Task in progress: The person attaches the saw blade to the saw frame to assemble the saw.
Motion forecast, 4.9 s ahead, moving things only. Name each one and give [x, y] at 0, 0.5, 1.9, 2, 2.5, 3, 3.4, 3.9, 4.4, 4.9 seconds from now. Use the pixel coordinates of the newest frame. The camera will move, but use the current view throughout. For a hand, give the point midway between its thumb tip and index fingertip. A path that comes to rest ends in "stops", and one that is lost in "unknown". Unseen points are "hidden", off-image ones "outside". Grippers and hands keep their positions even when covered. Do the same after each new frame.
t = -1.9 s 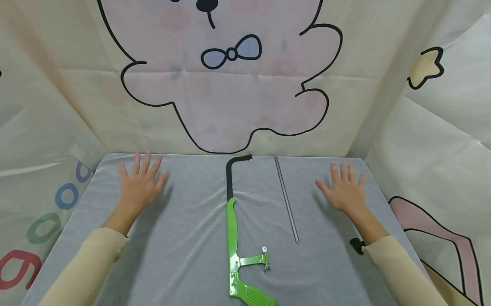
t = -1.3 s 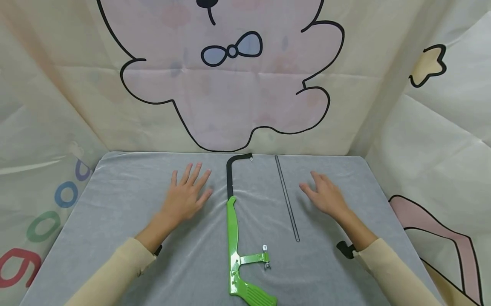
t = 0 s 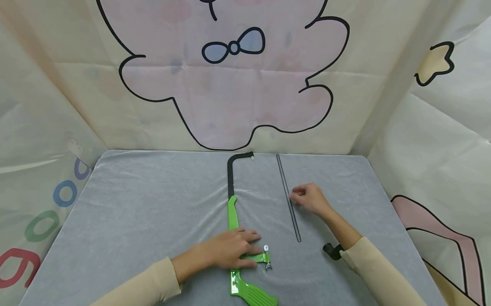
thin metal saw blade: [288, 198] [288, 198] [287, 197] [287, 197] [286, 198] [286, 197] [285, 199] [277, 200] [270, 200] [269, 200]
right hand: [295, 195] [293, 198] [291, 199] [292, 199] [290, 198] [290, 197] [289, 198] [281, 199] [274, 199] [272, 199]

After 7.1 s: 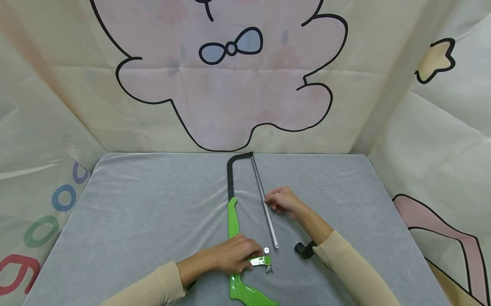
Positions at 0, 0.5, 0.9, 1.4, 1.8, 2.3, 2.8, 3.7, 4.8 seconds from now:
right hand: [268, 202] [266, 203] [264, 204] [264, 204] [263, 204] [267, 204] [271, 227] [277, 276] [276, 276]

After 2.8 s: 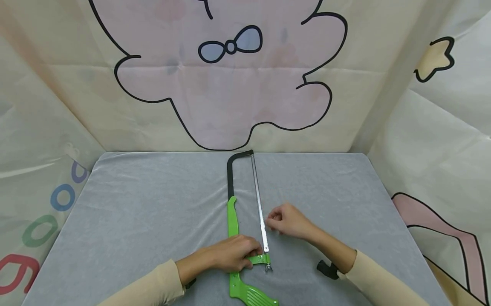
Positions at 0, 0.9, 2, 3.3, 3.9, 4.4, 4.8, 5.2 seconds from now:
right hand: [270, 226] [277, 275] [276, 274] [274, 274] [276, 274] stops

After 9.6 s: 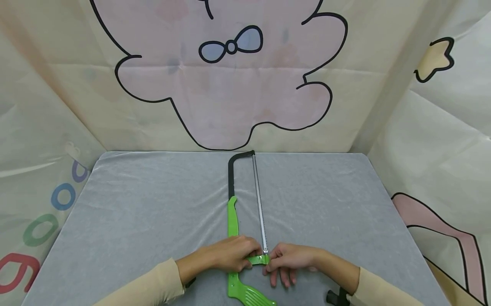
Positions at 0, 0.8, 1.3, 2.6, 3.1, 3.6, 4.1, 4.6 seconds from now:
right hand: [270, 277] [273, 276] [275, 275] [272, 276] [273, 275] [273, 275] [276, 266] [278, 272]

